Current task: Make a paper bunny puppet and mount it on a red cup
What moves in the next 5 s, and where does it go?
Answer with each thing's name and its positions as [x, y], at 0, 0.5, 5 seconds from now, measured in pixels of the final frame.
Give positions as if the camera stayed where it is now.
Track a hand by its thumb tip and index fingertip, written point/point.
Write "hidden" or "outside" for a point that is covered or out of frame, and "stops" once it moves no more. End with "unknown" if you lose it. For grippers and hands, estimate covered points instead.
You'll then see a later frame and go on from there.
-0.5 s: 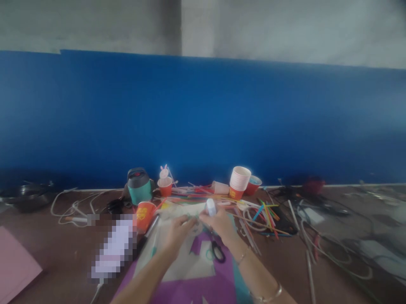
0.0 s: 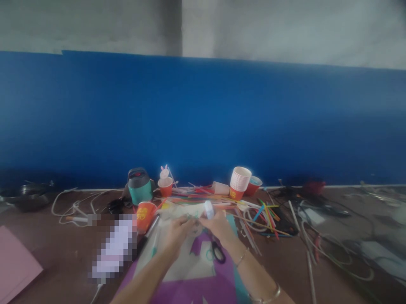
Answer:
blue and white glue stick: [209, 209] [209, 209] [228, 199]
left hand: [198, 219]/[197, 227] [199, 218]/[195, 227] [187, 211]/[186, 213]
right hand: [201, 219]/[203, 219] [202, 220]/[204, 219] [220, 203]/[222, 208]

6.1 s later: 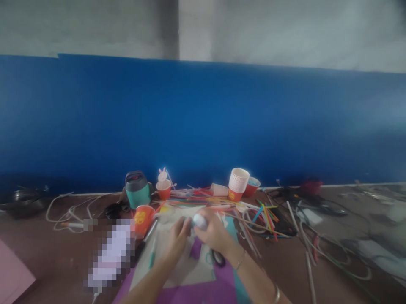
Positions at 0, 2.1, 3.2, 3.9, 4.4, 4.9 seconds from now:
white paper bunny head with teal ears: [193, 225] [193, 225] [196, 214] stops
blue and white glue stick: [199, 221] hidden hidden [229, 217] stops
left hand: [189, 218]/[189, 229] [178, 215]/[178, 212] [188, 218]/[190, 218] [190, 219]/[191, 224] stops
right hand: [199, 226]/[197, 222] [207, 212]/[206, 211] [204, 207]/[201, 212] [202, 214]/[196, 211] [205, 212]/[198, 205] [204, 208]/[201, 212]

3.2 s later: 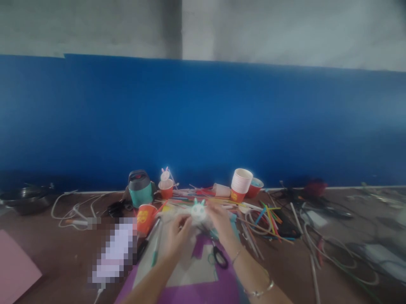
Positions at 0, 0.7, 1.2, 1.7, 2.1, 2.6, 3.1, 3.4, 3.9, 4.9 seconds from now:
white paper bunny head with teal ears: [199, 215] [200, 214] [199, 214] [198, 214] [195, 212] [199, 216] [201, 217] [201, 217] [199, 214] [198, 205]
left hand: [191, 218]/[192, 217] [193, 219]/[194, 224] [193, 219]/[193, 225] [192, 218]/[191, 225] [189, 216]/[189, 223] [194, 220]/[193, 227] [196, 222]/[194, 229] [196, 223]/[194, 230] [193, 219]/[192, 226] unknown
right hand: [206, 208]/[203, 212] [205, 214]/[198, 211] [208, 212]/[200, 205] [207, 209]/[204, 212] [208, 218]/[204, 218] [203, 207]/[208, 216] stops

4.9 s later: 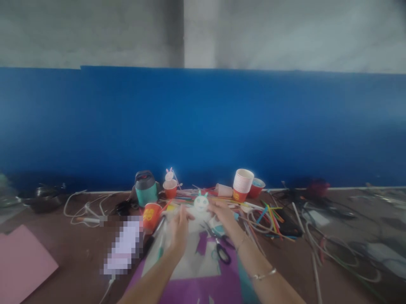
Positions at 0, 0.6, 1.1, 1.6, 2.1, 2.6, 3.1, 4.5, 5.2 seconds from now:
white paper bunny head with teal ears: [201, 203] [204, 206] [206, 197] [203, 195] [206, 197] [205, 199] [201, 198] [205, 197] [200, 196]
red paper cup with pink straw: [151, 217] [161, 212] [170, 207] [198, 215] [204, 222] [203, 224] [200, 228] [184, 237] [196, 217]
right hand: [209, 207]/[208, 210] [211, 212]/[210, 215] [212, 201]/[213, 205] [209, 197]/[209, 200] [214, 199]/[213, 201] [214, 202]/[214, 205] [210, 201]/[210, 205] [211, 201]/[212, 204] [207, 197]/[206, 199]

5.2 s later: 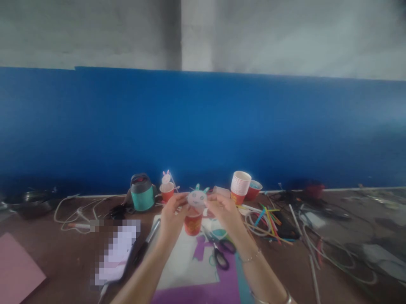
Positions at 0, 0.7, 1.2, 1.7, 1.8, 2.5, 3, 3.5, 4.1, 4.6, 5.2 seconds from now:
white paper bunny head with teal ears: [197, 199] [196, 200] [186, 194] [197, 204] [198, 204] [198, 204] [198, 206] [197, 205] [187, 198] [190, 200] [190, 201]
red paper cup with pink straw: [193, 221] [195, 222] [192, 220] [199, 239] [200, 240] [201, 240] [201, 240] [200, 239] [196, 225] [200, 229] [200, 229]
left hand: [190, 205]/[188, 195] [192, 206]/[188, 194] [187, 200]/[178, 189] [196, 212]/[189, 200] [196, 212]/[191, 201] [198, 212]/[191, 201] [201, 212]/[192, 202] [198, 212]/[190, 201] [191, 203]/[180, 197] [193, 206]/[185, 198] [194, 206]/[188, 202]
right hand: [205, 200]/[204, 203] [205, 201]/[203, 203] [207, 195]/[203, 194] [203, 210]/[201, 213] [202, 210]/[200, 214] [200, 209]/[204, 215] [200, 210]/[201, 213] [201, 210]/[200, 212] [214, 205]/[203, 196] [201, 226]/[193, 215] [200, 226]/[192, 216]

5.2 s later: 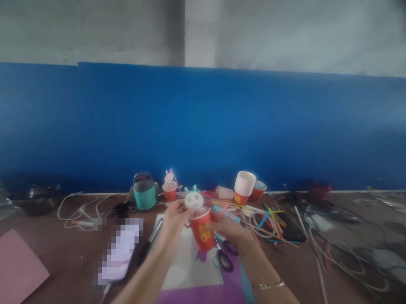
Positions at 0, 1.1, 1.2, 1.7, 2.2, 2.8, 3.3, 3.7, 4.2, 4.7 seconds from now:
white paper bunny head with teal ears: [193, 201] [187, 198] [188, 200] [183, 206] [180, 209] [176, 212] [174, 224] [174, 230] [174, 238] hidden
red paper cup with pink straw: [203, 230] [201, 234] [200, 238] stops
thin white tape roll: [260, 223] [260, 223] [260, 223] [260, 223] hidden hidden [262, 223] [258, 201] [246, 201] [212, 212]
left hand: [197, 207]/[191, 202] [190, 203]/[189, 204] [189, 204]/[188, 205] [179, 211]/[177, 204] unknown
right hand: [204, 228]/[195, 216] [199, 226]/[200, 226] [196, 231]/[199, 230] [206, 225]/[209, 228] [236, 207]/[232, 208] [249, 209]/[251, 218] [259, 213]/[256, 209] [267, 197]/[265, 197] [243, 194]/[241, 192] [217, 200]/[214, 197]

